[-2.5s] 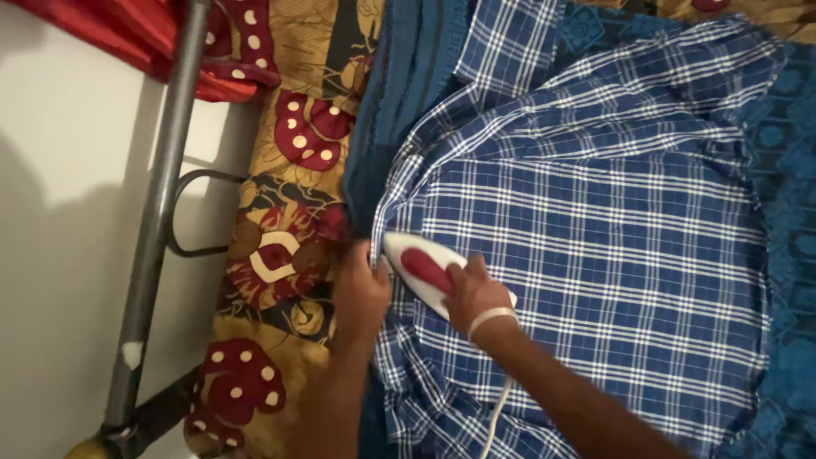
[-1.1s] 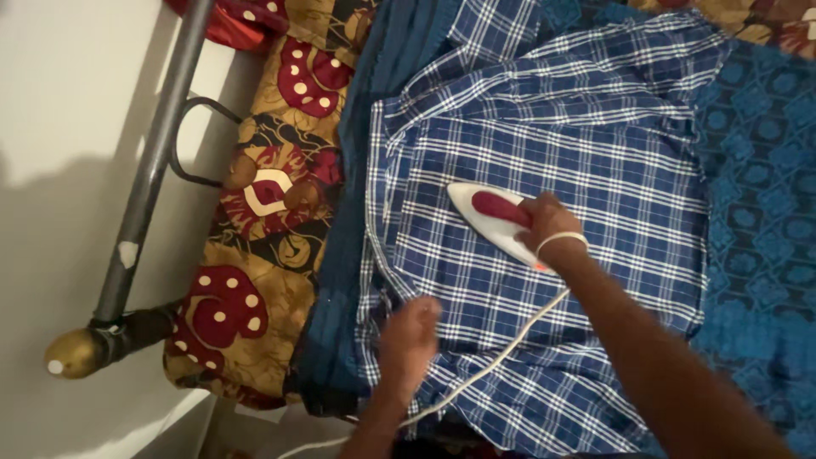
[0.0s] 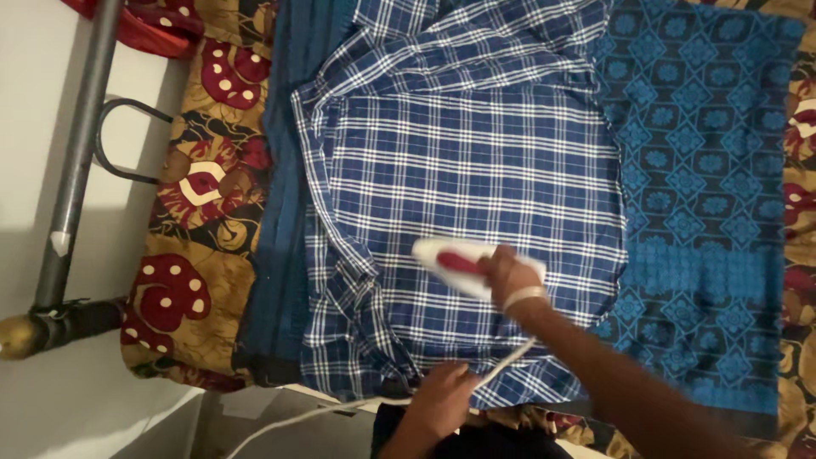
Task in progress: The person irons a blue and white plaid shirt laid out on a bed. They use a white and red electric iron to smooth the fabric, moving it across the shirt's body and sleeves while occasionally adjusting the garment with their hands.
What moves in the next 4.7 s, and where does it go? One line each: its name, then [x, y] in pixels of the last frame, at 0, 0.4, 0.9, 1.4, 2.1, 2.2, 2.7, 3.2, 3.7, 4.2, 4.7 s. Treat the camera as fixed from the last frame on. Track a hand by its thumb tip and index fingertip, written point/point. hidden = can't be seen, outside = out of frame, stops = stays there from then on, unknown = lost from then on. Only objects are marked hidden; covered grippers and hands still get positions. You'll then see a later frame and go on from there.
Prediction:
white and red electric iron: [474, 268] [505, 243] [533, 344] [605, 245] [511, 341] [512, 325] [576, 264] [391, 233] [489, 134] [399, 105] [360, 115]
blue and white plaid shirt: [459, 191] [459, 191] [459, 191] [459, 191] [459, 191] [459, 191] [459, 191] [459, 191] [459, 191] [459, 191] [449, 168]
left hand: [470, 389]/[476, 381] [497, 375]/[498, 363] [510, 408]/[520, 396] [570, 406]/[567, 400] [512, 443]/[518, 433] [502, 442]/[510, 428] [460, 410]/[470, 393] [386, 356]/[388, 350] [351, 220]/[351, 212] [290, 106]/[264, 105] [277, 85]/[280, 71]
right hand: [490, 283]/[483, 265] [521, 259]/[515, 239] [551, 362]/[537, 341] [606, 255]/[624, 232] [526, 360]/[518, 334] [526, 344]/[523, 320] [568, 265]/[596, 255] [391, 251]/[392, 223] [482, 139]/[508, 121] [412, 117]/[412, 95] [378, 126]/[365, 111]

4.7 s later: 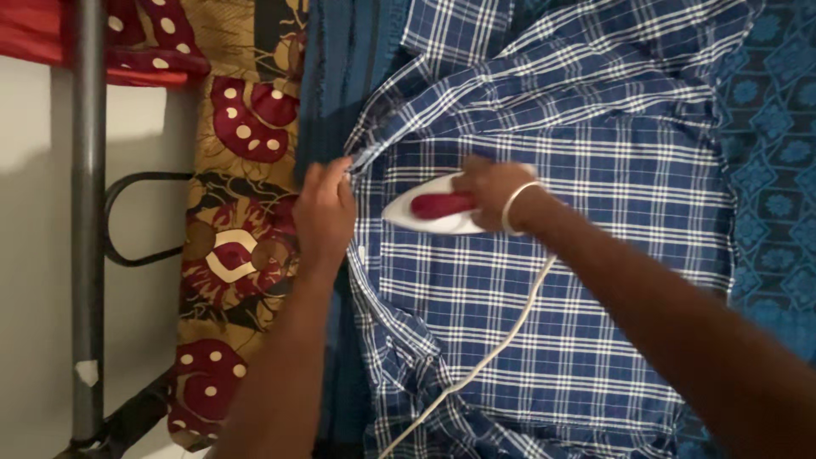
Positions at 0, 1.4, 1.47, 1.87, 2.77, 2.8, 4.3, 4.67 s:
white and red electric iron: [450, 204] [520, 172] [524, 171] [614, 177] [658, 194] [671, 191] [659, 342] [560, 438]
blue and white plaid shirt: [542, 232] [524, 229] stops
left hand: [345, 179]/[346, 160] [400, 257]/[399, 231] [426, 277]/[423, 253] [526, 382]/[516, 373] [532, 406]/[534, 400] [539, 407]/[541, 399] outside outside
right hand: [475, 220]/[454, 196] [522, 180]/[537, 148] [528, 181]/[543, 146] [611, 185]/[640, 157] [652, 204]/[693, 176] [665, 199]/[714, 170] [652, 348]/[661, 309] [560, 452]/[565, 427]

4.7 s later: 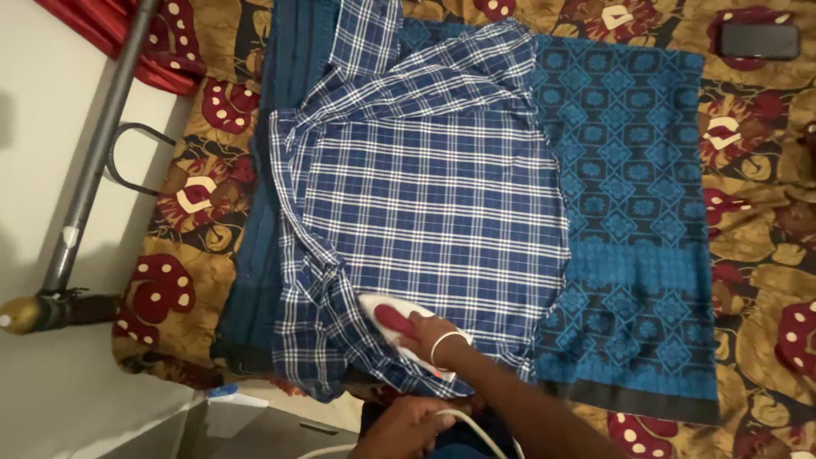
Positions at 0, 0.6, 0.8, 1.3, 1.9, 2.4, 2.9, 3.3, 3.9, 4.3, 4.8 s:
white and red electric iron: [411, 331] [564, 299] [537, 301] [435, 338] [477, 231] [341, 259] [315, 198] [333, 291] [377, 215] [388, 314] [496, 233]
blue and white plaid shirt: [418, 207] [418, 207] [418, 207] [418, 207] [418, 207] [426, 190] [412, 190] [412, 192] [421, 204] stops
left hand: [452, 416]/[464, 414] [468, 425]/[476, 421] [466, 428]/[474, 423] [434, 443]/[442, 434] [324, 311]/[325, 309] [284, 240]/[279, 235] [244, 238]/[244, 230] [252, 240]/[252, 231] [369, 298]/[353, 277] [430, 388]/[431, 381] [479, 368]/[478, 335]
right hand: [407, 339]/[418, 326] [554, 285]/[565, 291] [526, 294]/[538, 287] [421, 355]/[427, 333] [465, 220]/[479, 227] [346, 270]/[349, 258] [317, 199]/[323, 190] [331, 313]/[318, 307] [382, 219]/[380, 205] [396, 330]/[380, 319] [498, 230]/[503, 212]

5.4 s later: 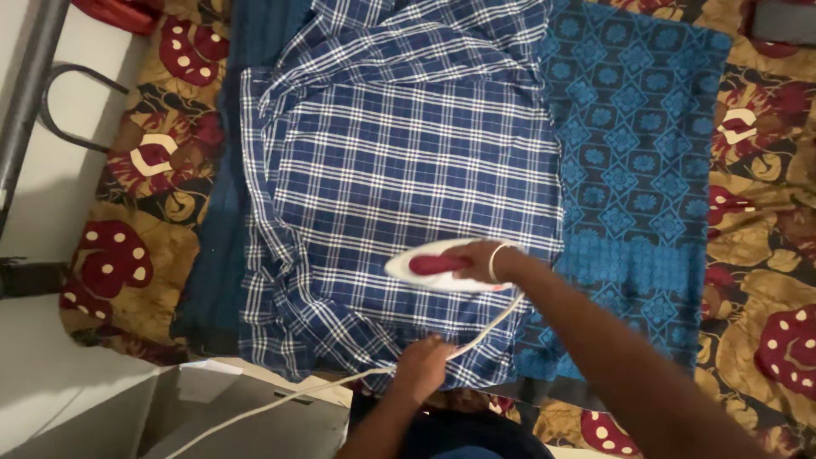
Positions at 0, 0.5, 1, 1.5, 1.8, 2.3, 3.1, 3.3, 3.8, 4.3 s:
white and red electric iron: [449, 266] [506, 287] [510, 299] [489, 301] [536, 292] [530, 272] [533, 205] [532, 193] [530, 166] [528, 165]
left hand: [443, 354]/[451, 349] [463, 398]/[461, 395] [478, 400]/[474, 398] [430, 398]/[433, 390] [425, 399]/[430, 390] [412, 369]/[419, 359] [462, 273]/[464, 248] [506, 241]/[508, 204] [373, 231]/[330, 185] [362, 253]/[311, 201]
right hand: [454, 279]/[441, 259] [520, 298]/[521, 287] [519, 303]/[513, 280] [493, 303]/[503, 290] [540, 283]/[555, 285] [534, 260]/[548, 268] [535, 197]/[551, 205] [535, 185]/[552, 194] [531, 161]/[549, 166] [532, 155]/[548, 160]

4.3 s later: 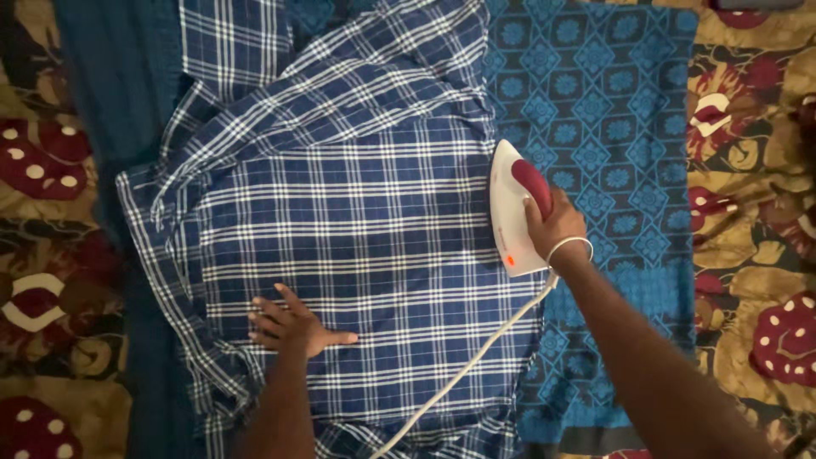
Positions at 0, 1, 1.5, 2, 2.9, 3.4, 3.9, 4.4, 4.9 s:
white and red electric iron: [523, 208] [446, 174] [490, 168] [442, 178] [321, 180] [220, 294] [241, 178] [312, 183] [333, 201]
blue and white plaid shirt: [338, 240] [338, 240] [338, 240] [338, 240] [338, 240] [350, 228] stops
left hand: [354, 332]/[275, 288] [346, 323]/[266, 278] [348, 322]/[268, 275] [348, 323]/[270, 276] [232, 276]/[230, 270] [108, 233]/[97, 228] [93, 241]/[85, 231] [92, 243]/[82, 234] [97, 253]/[88, 240]
right hand: [527, 200]/[542, 198] [447, 170]/[472, 160] [493, 160]/[517, 162] [434, 179]/[459, 172] [313, 186]/[333, 161] [231, 312]/[231, 294] [237, 182]/[254, 153] [311, 193]/[327, 171] [338, 211]/[345, 188]

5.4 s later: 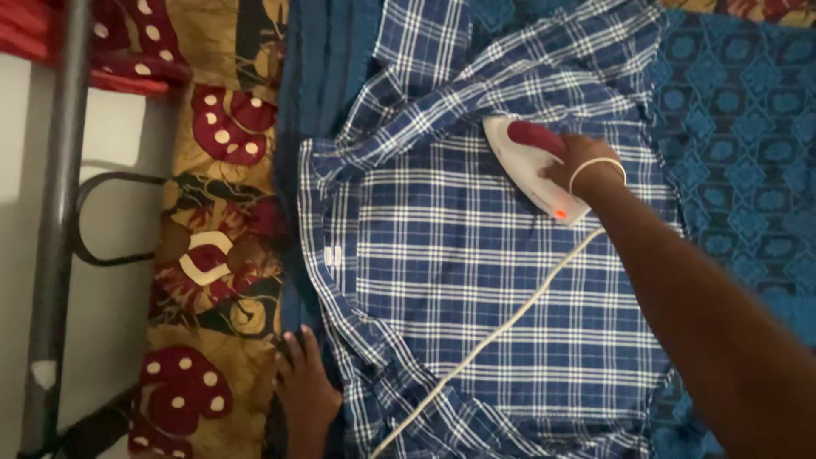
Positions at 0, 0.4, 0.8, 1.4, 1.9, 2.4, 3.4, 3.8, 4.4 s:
white and red electric iron: [539, 164] [541, 168] [545, 168] [540, 164] [540, 159] [595, 189] [618, 229] [661, 204] [643, 329]
left hand: [336, 381]/[303, 330] [326, 366]/[303, 335] [329, 364]/[308, 338] [335, 375]/[306, 339] [334, 369]/[311, 336] [338, 370]/[318, 338] [340, 380]/[320, 333] [341, 374]/[319, 333] [341, 370]/[318, 324]
right hand: [542, 174]/[558, 147] [532, 164]/[571, 142] [545, 176]/[559, 143] [538, 171]/[558, 136] [530, 168]/[549, 138] [594, 162]/[622, 178] [617, 206]/[650, 222] [671, 175]/[682, 213] [651, 334]/[665, 322]

